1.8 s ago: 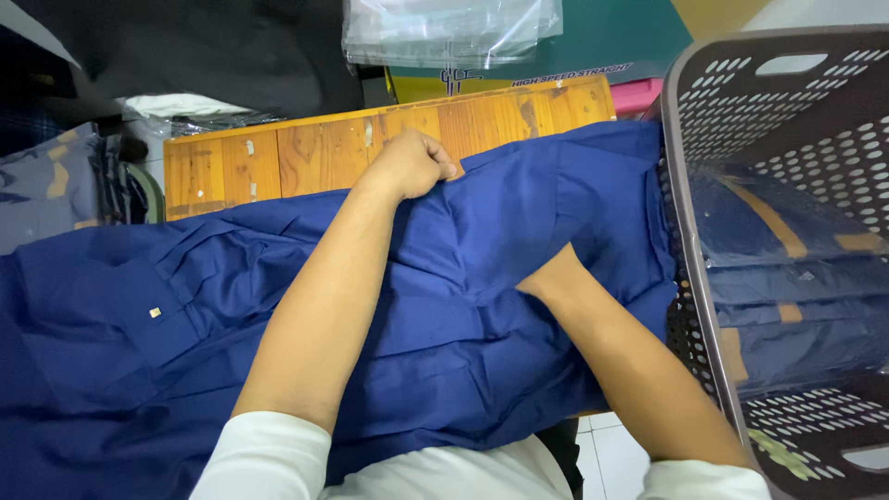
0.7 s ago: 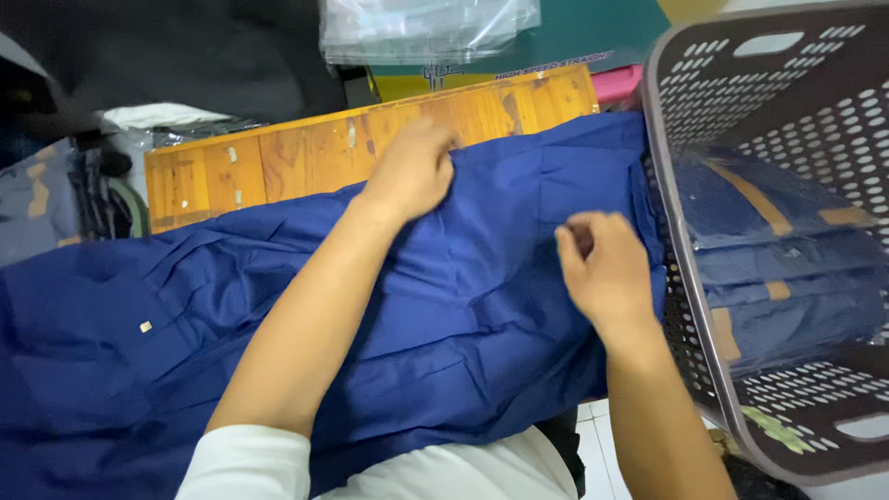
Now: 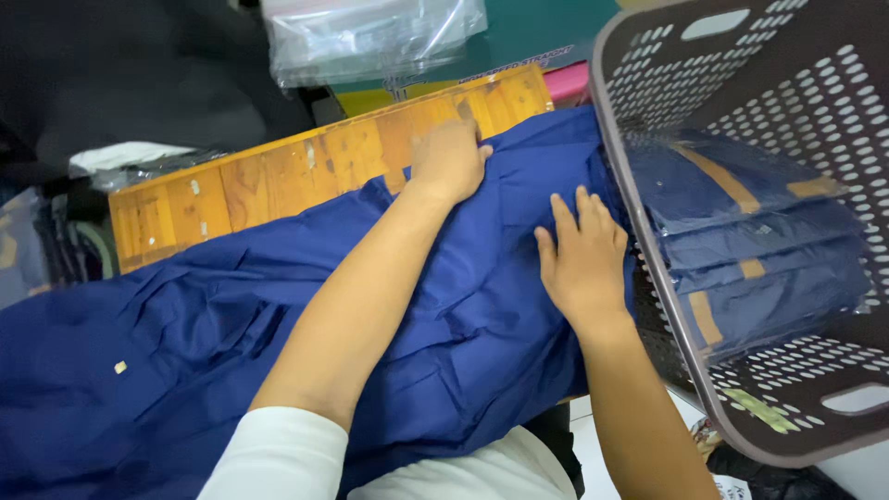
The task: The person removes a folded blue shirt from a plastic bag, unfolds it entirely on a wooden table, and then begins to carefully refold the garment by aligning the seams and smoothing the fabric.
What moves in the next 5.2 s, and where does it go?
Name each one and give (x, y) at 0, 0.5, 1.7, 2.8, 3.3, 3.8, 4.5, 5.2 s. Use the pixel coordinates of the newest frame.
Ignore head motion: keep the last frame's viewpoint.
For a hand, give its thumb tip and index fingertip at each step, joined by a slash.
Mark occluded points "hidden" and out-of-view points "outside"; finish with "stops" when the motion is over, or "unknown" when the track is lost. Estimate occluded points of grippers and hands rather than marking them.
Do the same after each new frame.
blue garment with tan stripe: (333, 340) (340, 347) (360, 323) (374, 317) (382, 316) (370, 320) (365, 313) (363, 320)
left hand: (487, 149)/(476, 142) (449, 189)/(448, 172) (588, 146)/(577, 149) (581, 107)/(579, 121) (600, 151)/(595, 126) (596, 103)/(584, 114) (583, 130)/(573, 128) (595, 108)/(591, 95)
right hand: (540, 231)/(556, 200) (476, 311)/(511, 255) (516, 240)/(527, 202) (580, 207)/(586, 193) (562, 209)/(571, 183) (549, 187)/(580, 161) (525, 204)/(546, 166) (521, 205)/(546, 165)

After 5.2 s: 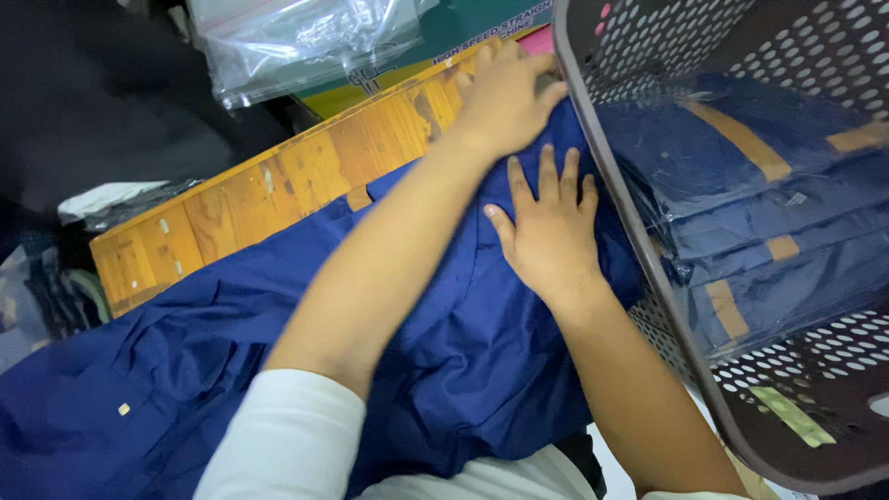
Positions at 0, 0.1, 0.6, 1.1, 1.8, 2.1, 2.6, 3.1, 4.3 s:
blue garment with tan stripe: (331, 354) (329, 354) (298, 388) (300, 384) (286, 393) (275, 392) (226, 418) (240, 409) (213, 430)
left hand: (566, 85)/(563, 67) (508, 99)/(509, 101) (341, 195)/(338, 196) (337, 216)/(326, 205) (202, 359)/(158, 301) (166, 364)/(151, 333) outside/(166, 460) (184, 448)/(197, 414) (55, 477)/(62, 461)
right hand: (491, 209)/(516, 159) (495, 210)/(516, 159) (483, 143)/(475, 125) (475, 137)/(486, 129) (345, 262)/(325, 223) (357, 247)/(337, 213) (354, 288)/(343, 278) (316, 404)/(303, 326) (281, 342)/(274, 339)

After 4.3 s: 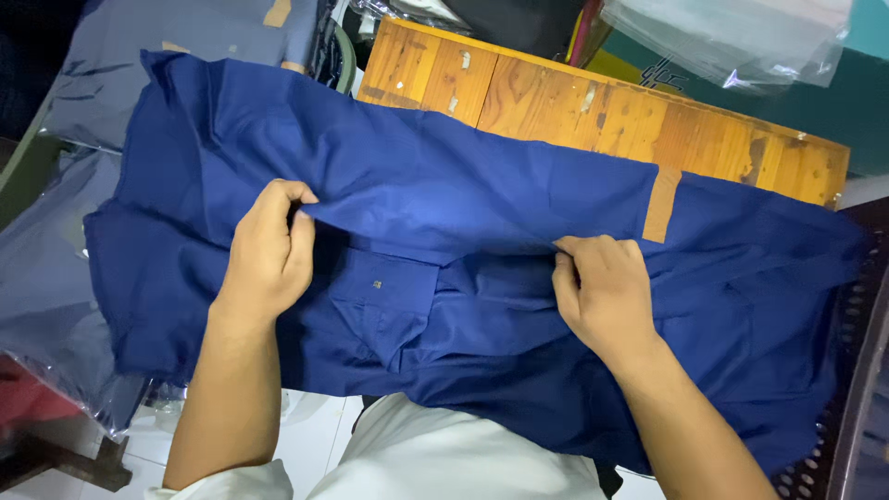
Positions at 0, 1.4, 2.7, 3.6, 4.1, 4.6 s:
left hand: (299, 210)/(315, 203) (411, 133)/(409, 130) (375, 249)/(379, 246) (505, 232)/(507, 161) (546, 150)/(537, 137) (528, 117)/(516, 118)
right hand: (564, 252)/(556, 244) (631, 164)/(633, 169) (523, 260)/(519, 249) (584, 180)/(587, 148) (663, 169)/(679, 169) (658, 176)/(692, 156)

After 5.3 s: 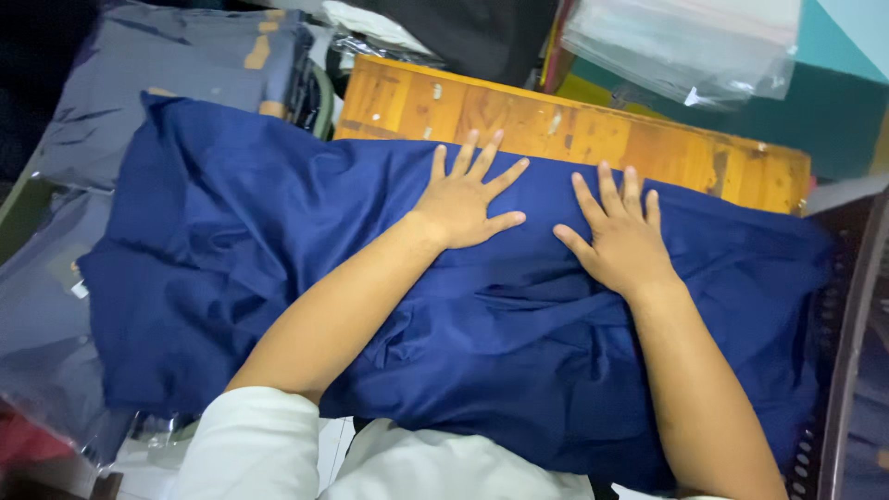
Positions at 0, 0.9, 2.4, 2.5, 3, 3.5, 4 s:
blue garment with tan stripe: (447, 289) (457, 273) (449, 274) (452, 274) (445, 274) (455, 275) (448, 276)
left hand: (523, 216)/(523, 164) (165, 130)/(144, 127) (127, 118)/(119, 111) (122, 121)/(111, 113) (98, 157)/(116, 124) (115, 137)/(93, 109) (201, 156)/(191, 125)
right hand: (558, 227)/(576, 178) (423, 142)/(430, 140) (376, 135)/(391, 134) (377, 141)/(390, 134) (384, 142)/(392, 136) (391, 148)/(391, 136) (367, 167)/(366, 155)

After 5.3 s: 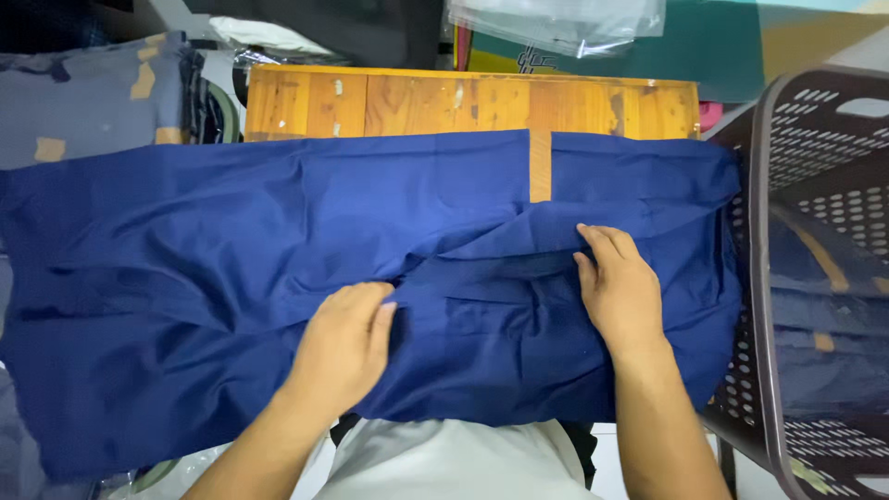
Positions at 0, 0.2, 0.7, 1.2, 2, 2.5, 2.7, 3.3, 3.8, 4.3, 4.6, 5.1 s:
blue garment with tan stripe: (382, 281) (387, 279) (397, 280) (401, 282) (393, 281) (396, 284) (399, 281) (393, 283) (387, 284) (375, 285) stops
left hand: (388, 306)/(396, 296) (368, 260)/(382, 250) (345, 281)/(310, 270) (263, 199)/(251, 206) (257, 190)/(270, 185) (260, 308)/(250, 263) (236, 303)/(236, 268) (188, 304)/(154, 235) (325, 268)/(324, 234) (301, 278)/(290, 241) (315, 231)/(300, 197) (355, 171)/(329, 147)
right hand: (581, 256)/(579, 230) (608, 240)/(601, 228) (659, 171)/(647, 182) (615, 169)/(617, 165) (621, 160)/(633, 151) (485, 257)/(484, 213) (483, 266)/(484, 214) (481, 261)/(481, 212) (482, 253)/(478, 206) (479, 251)/(476, 204) (501, 235)/(504, 190) (520, 204)/(521, 168)

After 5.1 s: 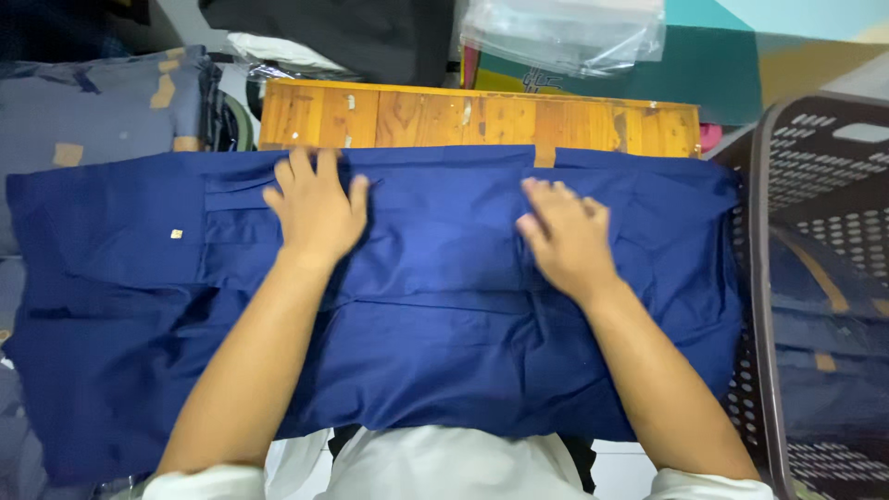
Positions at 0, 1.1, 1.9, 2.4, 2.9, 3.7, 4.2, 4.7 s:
blue garment with tan stripe: (382, 294) (392, 293) (397, 260) (393, 260) (394, 261) (352, 247) (350, 243) (337, 251)
left hand: (362, 184)/(337, 161) (384, 152)/(385, 150) (399, 141)/(381, 97) (298, 177)/(281, 136) (92, 221)/(45, 217) (66, 222)/(65, 213) (26, 169)/(11, 159) (84, 215)/(54, 221)
right hand: (522, 219)/(523, 184) (530, 161)/(529, 151) (504, 152)/(516, 113) (467, 210)/(484, 161) (168, 237)/(159, 215) (142, 163)/(143, 168) (97, 143)/(82, 104) (105, 219)/(106, 189)

